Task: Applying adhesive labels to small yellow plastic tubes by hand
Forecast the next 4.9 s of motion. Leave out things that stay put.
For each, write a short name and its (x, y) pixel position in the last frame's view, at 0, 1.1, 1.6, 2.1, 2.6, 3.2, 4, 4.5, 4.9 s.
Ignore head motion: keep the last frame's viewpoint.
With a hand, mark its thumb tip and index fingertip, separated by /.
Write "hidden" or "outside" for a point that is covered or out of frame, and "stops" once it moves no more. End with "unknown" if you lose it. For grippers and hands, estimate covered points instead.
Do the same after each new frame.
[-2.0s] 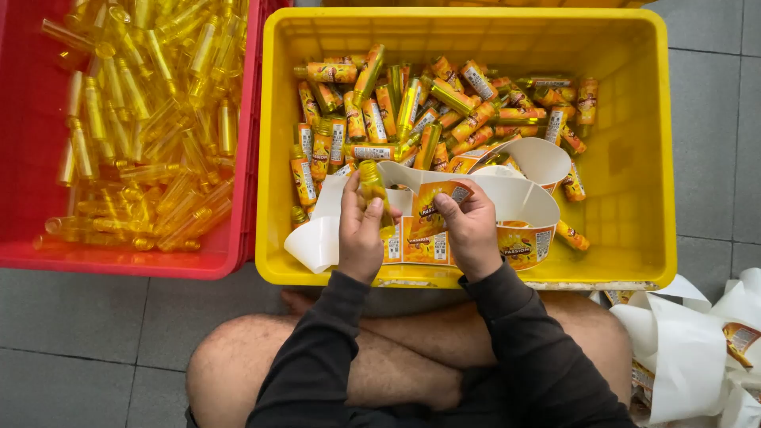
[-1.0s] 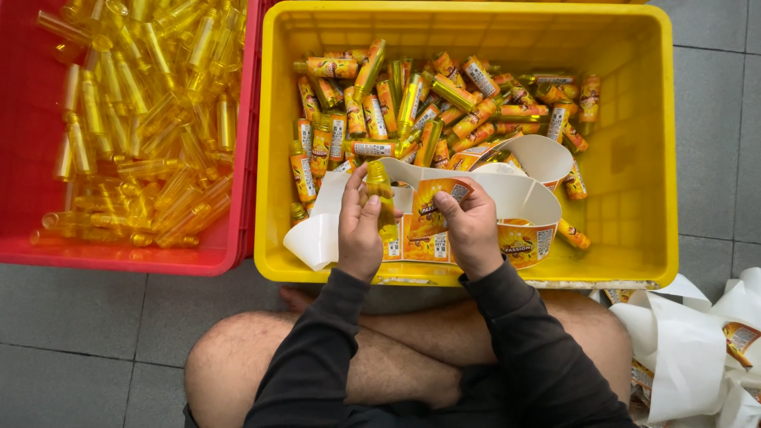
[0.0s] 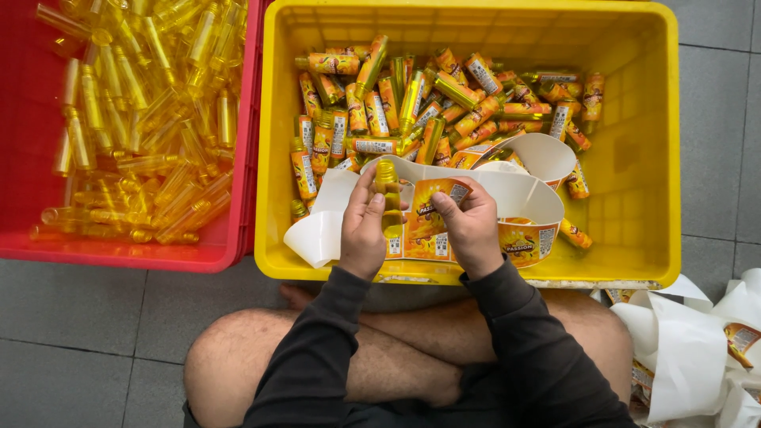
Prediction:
yellow plastic tube: (389, 194) (395, 191) (396, 190) (397, 190) (400, 193) (402, 194) (403, 200) stops
orange adhesive label: (438, 204) (423, 210) (423, 209) (423, 208) (423, 205) (427, 205) (426, 208) stops
left hand: (376, 195)/(375, 164) (388, 202)/(384, 169) (391, 204)/(387, 171) (394, 206)/(388, 172) (416, 219)/(396, 172) (427, 232)/(395, 168) (424, 236)/(394, 173) (422, 227)/(406, 175) (419, 226)/(403, 180)
right hand: (436, 192)/(437, 187) (424, 203)/(427, 195) (424, 203)/(429, 196) (424, 202)/(428, 196) (422, 202)/(427, 195) (429, 197)/(433, 191) (450, 182)/(436, 188) (456, 177)/(442, 191) (456, 177)/(444, 195)

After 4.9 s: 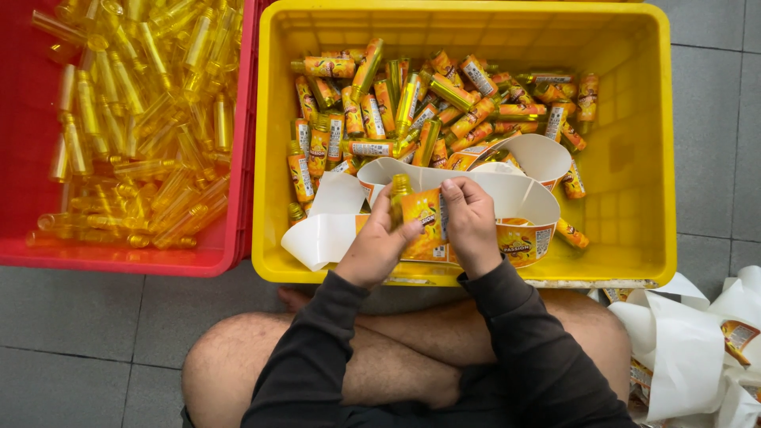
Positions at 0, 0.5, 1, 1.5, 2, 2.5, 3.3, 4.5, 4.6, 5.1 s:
left hand: (416, 228)/(400, 183) (424, 244)/(398, 182) (405, 216)/(403, 183) (403, 219)/(394, 184) (403, 215)/(397, 185) (411, 226)/(400, 181) (424, 245)/(412, 188) (421, 237)/(405, 185) (421, 240)/(405, 188) (412, 222)/(400, 183)
right hand: (453, 179)/(441, 197) (454, 179)/(439, 195) (447, 181)/(437, 199) (449, 178)/(437, 195) (448, 180)/(434, 196) (445, 181)/(433, 193) (445, 183)/(432, 196) (438, 186)/(426, 194) stops

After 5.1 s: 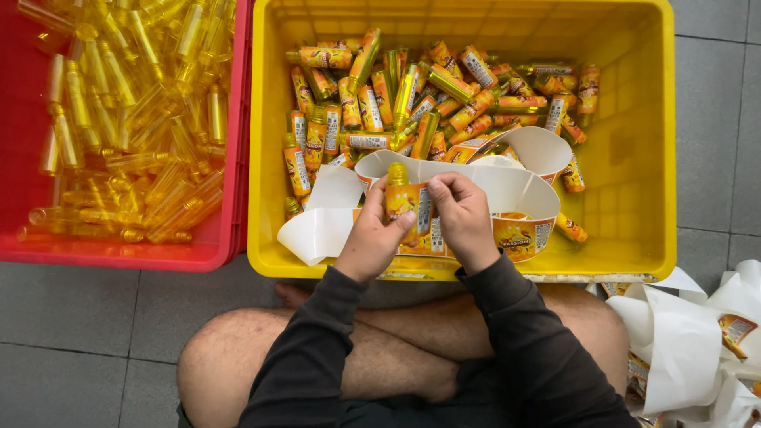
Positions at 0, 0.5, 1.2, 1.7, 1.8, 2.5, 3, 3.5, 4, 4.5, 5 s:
yellow plastic tube: (401, 200) (401, 199) (401, 200) (398, 199) (399, 199) (389, 197) (390, 194) (389, 193) (383, 193) (377, 194) (387, 196)
orange adhesive label: (409, 208) (410, 207) (407, 209) (403, 206) (402, 206) (393, 203) (393, 201) (393, 199) (386, 200) (378, 201) (388, 203)
left hand: (409, 216)/(397, 176) (407, 227)/(404, 182) (412, 235)/(404, 186) (411, 230)/(395, 180) (411, 237)/(395, 180) (403, 224)/(383, 178) (400, 199)/(389, 171) (404, 222)/(381, 176) (403, 224)/(374, 174) (391, 190)/(394, 192) (404, 231)/(374, 174)

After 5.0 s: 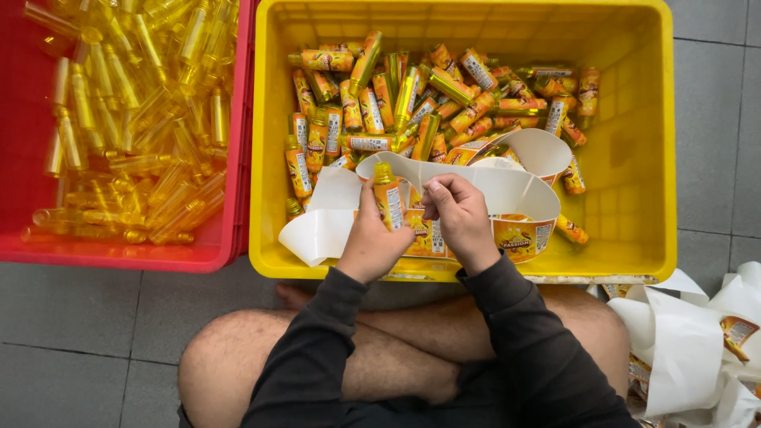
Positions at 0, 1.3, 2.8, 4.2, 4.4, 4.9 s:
yellow plastic tube: (388, 197) (311, 108) (294, 97) stops
orange adhesive label: (389, 204) (314, 108) (294, 90) stops
roll of labels with loose backing strip: (501, 194) (501, 194) (484, 170) (490, 175) stops
orange adhesive label: hidden hidden (415, 177) (364, 217) (310, 225) (197, 184)
left hand: (405, 233)/(375, 176) (370, 183)/(317, 130) (379, 215)/(402, 183) (359, 231)/(344, 174) (304, 242)/(281, 179) (242, 172)/(240, 154)
right hand: (435, 182)/(424, 188) (432, 179)/(421, 185) (414, 198)/(409, 198) (379, 235)/(407, 171) (328, 220)/(325, 213) (209, 167)/(211, 177)

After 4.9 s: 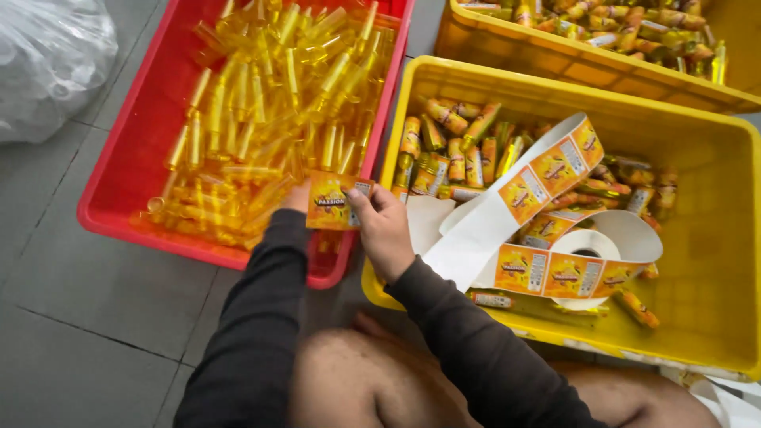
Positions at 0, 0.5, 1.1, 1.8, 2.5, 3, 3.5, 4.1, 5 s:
orange adhesive label: (338, 202) (363, 209) (581, 269) (564, 261) (553, 265) (547, 264) stops
yellow plastic tube: hidden (308, 181) (491, 249) (491, 254) (500, 242) stops
left hand: (310, 195)/(312, 179) (314, 204)/(306, 189) (502, 267)/(498, 237) (488, 251)/(488, 225) (500, 249)/(485, 217) (507, 252)/(489, 219) (509, 253)/(493, 222) (503, 249)/(488, 220) (501, 249)/(487, 221)
right hand: (355, 189)/(348, 198) (379, 198)/(379, 212) (605, 267)/(605, 269) (559, 265)/(575, 260) (559, 258)/(559, 253) (552, 258)/(550, 253) stops

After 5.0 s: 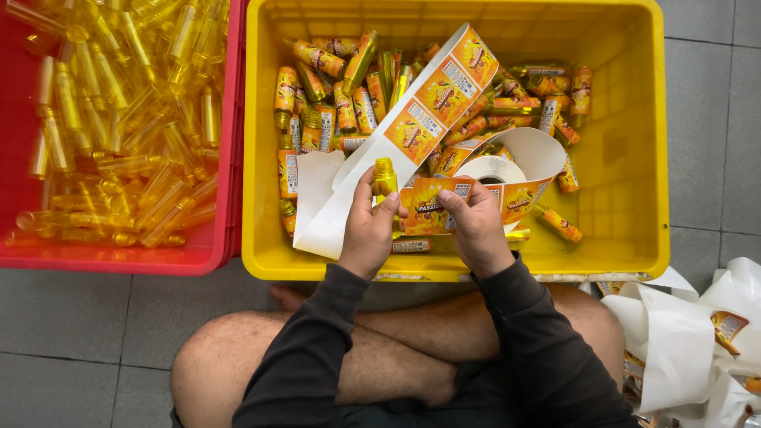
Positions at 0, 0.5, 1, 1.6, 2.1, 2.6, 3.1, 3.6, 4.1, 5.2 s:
orange adhesive label: (441, 203) (439, 201) (439, 202) (430, 206) (428, 206) (426, 207) (424, 207) (423, 207) (428, 205) (420, 204)
yellow plastic tube: (386, 188) (391, 191) (391, 190) (392, 193) (395, 194) (396, 195) (399, 196) (405, 198) (408, 195) (404, 200)
left hand: (389, 195)/(378, 166) (381, 194)/(377, 164) (388, 194)/(380, 163) (382, 191)/(381, 165) (385, 192)/(385, 164) (387, 193)/(387, 164) (387, 195)/(390, 165) (391, 198)/(400, 167) (426, 239)/(400, 171) (421, 224)/(403, 171)
right hand: (445, 189)/(444, 187) (445, 189)/(444, 186) (449, 191)/(447, 187) (436, 197)/(434, 192) (432, 199)/(431, 194) (430, 199)/(431, 194) (431, 199)/(430, 195) (429, 199)/(428, 194) (436, 195)/(434, 193) (439, 186)/(434, 193)

